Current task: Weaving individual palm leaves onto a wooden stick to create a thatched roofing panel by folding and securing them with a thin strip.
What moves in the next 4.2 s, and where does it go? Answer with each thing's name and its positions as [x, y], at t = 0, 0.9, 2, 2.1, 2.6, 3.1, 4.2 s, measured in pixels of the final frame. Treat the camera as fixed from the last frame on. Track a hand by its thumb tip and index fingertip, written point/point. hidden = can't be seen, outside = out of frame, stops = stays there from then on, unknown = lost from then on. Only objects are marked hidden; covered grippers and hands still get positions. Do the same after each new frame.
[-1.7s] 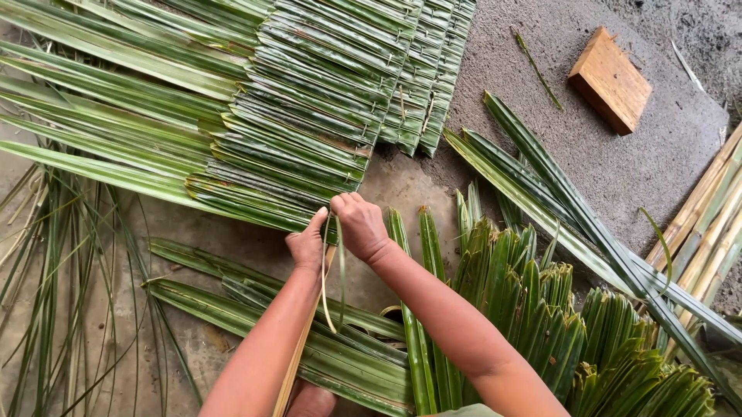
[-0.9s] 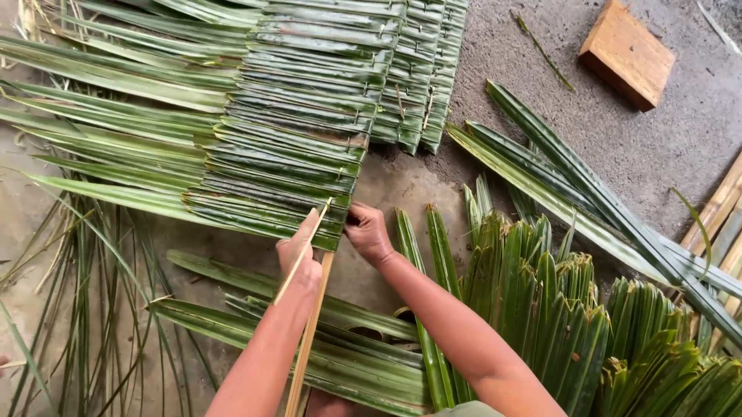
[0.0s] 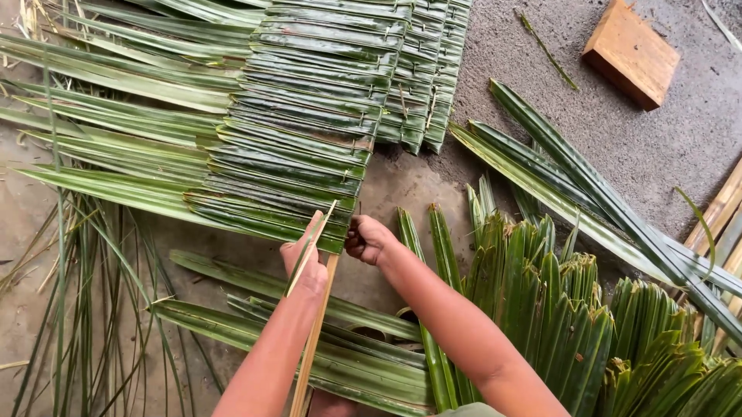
thatch panel on wooden stick: [299, 127] [300, 129] [301, 111] [302, 107] [295, 94] [299, 102] [301, 106]
thin binding strip: [311, 248] [311, 248] [320, 241] [315, 241] [261, 337] [317, 205] [307, 193]
left hand: [319, 220]/[312, 238] [326, 217]/[315, 241] [333, 209]/[326, 226] [332, 210]/[325, 227] [331, 208]/[307, 240] [319, 203]/[311, 212] [328, 208]/[335, 221]
right hand: [342, 223]/[352, 226] [338, 226]/[349, 229] [323, 271]/[322, 275] [319, 280]/[319, 282] [491, 226]/[652, 248] [305, 182]/[306, 178] [319, 257]/[309, 242]

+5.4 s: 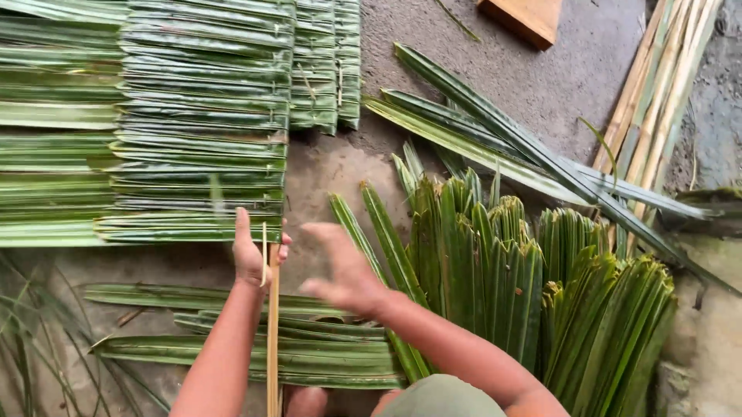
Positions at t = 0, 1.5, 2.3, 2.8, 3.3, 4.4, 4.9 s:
thatch panel on wooden stick: [203, 127] [213, 104] stops
pair of palm leaves: [385, 278] [398, 297] [385, 291] [372, 284] [370, 287] [371, 279] [374, 287]
narrow palm leaf: hidden hidden hidden [432, 258] [423, 235] [435, 197] [564, 52]
left hand: [237, 210]/[279, 219] [374, 285]/[366, 264] [379, 270]/[375, 257] [367, 271]/[361, 256] [356, 262]/[349, 247] [371, 266]/[358, 249] [362, 262]/[354, 247]
right hand: [302, 287]/[303, 227] [425, 325]/[426, 312] [448, 283]/[472, 241] [448, 251]/[463, 221] [418, 225]/[430, 213] [427, 181]/[439, 155] [571, 38]/[534, 26]

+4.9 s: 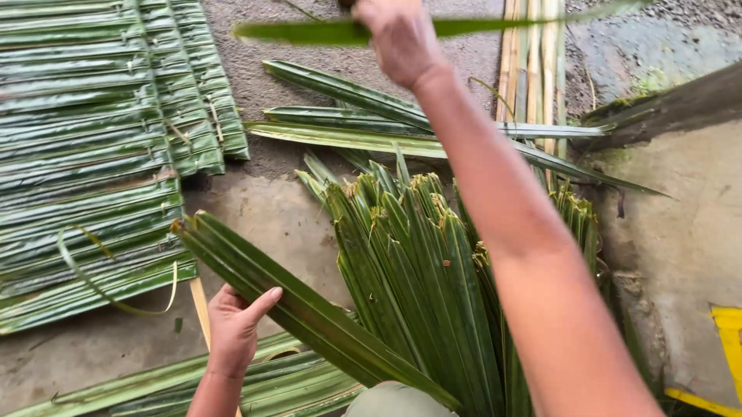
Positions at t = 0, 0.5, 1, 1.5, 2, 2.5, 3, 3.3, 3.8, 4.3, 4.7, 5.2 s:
pair of palm leaves: [304, 310] [306, 312] [309, 295] [304, 286] [306, 287] [302, 287] [268, 282] [75, 402] [270, 281] [268, 279] [272, 276] [262, 281]
narrow palm leaf: [412, 29] [427, 149] stops
left hand: [277, 293]/[265, 281] [279, 292]/[266, 280] [296, 266]/[277, 253] [293, 262]/[278, 254] [293, 262]/[274, 251] [291, 259]/[272, 247] [274, 267]/[243, 253] outside [167, 312]/[152, 323] [161, 309]/[145, 322] [161, 310]/[146, 323] [202, 286]/[194, 307]
right hand: [391, 19]/[355, 17] [382, 140]/[382, 101] [308, 293]/[308, 282] [297, 282]/[300, 277] [305, 282]/[315, 272] [293, 285]/[307, 281] [280, 289]/[287, 275] [185, 369]/[206, 359] [241, 290]/[245, 283] [230, 295]/[233, 287] [221, 293]/[222, 285] [216, 295]/[218, 287]

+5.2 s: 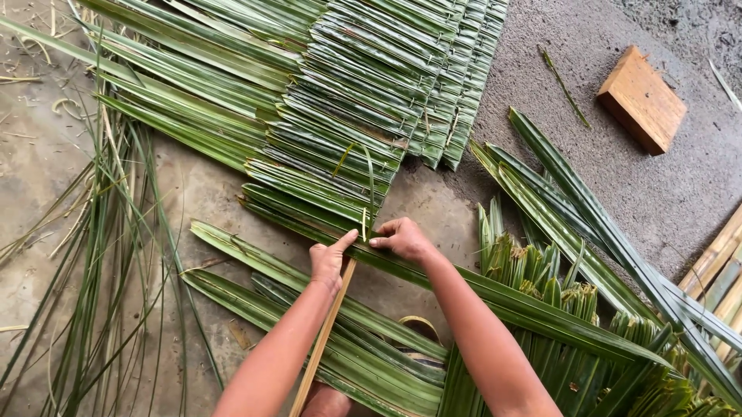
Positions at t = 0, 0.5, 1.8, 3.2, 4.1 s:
pair of palm leaves: [400, 263] [398, 263] [409, 263] [289, 221] [256, 208]
left hand: [357, 234]/[338, 243] [355, 234]/[341, 237] [359, 231]/[342, 245] [252, 205]/[213, 198] [333, 223]/[329, 235]
right hand: [366, 248]/[369, 243] [365, 245]/[368, 241] [362, 244]/[372, 241] [352, 235]/[356, 236] [354, 233]/[357, 234]

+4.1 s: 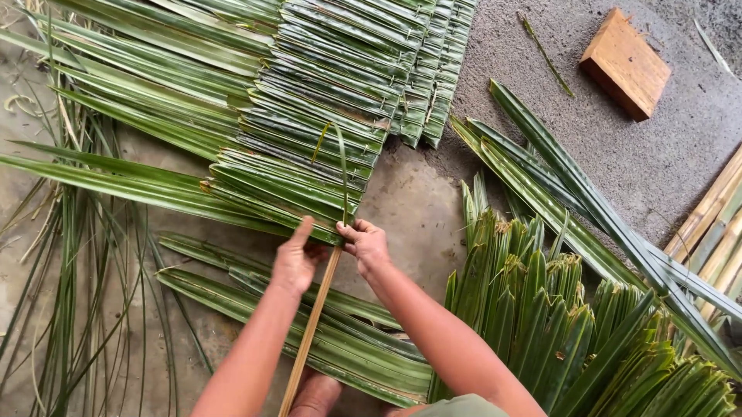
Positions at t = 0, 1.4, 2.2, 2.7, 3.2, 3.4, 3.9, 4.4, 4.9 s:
left hand: [312, 213]/[311, 226] [329, 224]/[315, 240] [324, 225]/[309, 249] [322, 224]/[310, 248] [329, 220]/[319, 242] stops
right hand: [337, 222]/[341, 223] [336, 224]/[340, 226] [353, 223]/[355, 220] [344, 246]/[340, 253] [347, 243]/[340, 247] [346, 241]/[340, 246] [356, 223]/[350, 219] stops

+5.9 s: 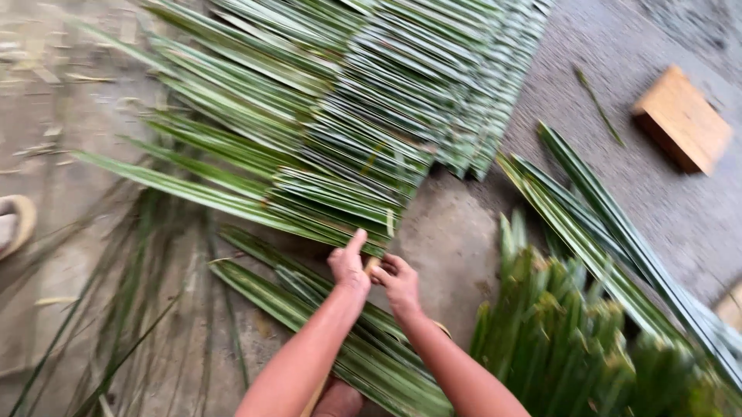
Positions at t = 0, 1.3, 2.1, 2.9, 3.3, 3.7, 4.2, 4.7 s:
left hand: [363, 231]/[349, 248] [369, 232]/[353, 247] [360, 239]/[354, 245] [370, 235]/[361, 240] [370, 244]/[356, 244] [360, 238]/[348, 250] [351, 234]/[348, 247] [364, 237]/[352, 246]
right hand: [372, 266]/[380, 254] [392, 241]/[390, 240] [389, 244]/[391, 246] [387, 232]/[388, 232] [381, 229]/[386, 232] [379, 218]/[383, 224] stops

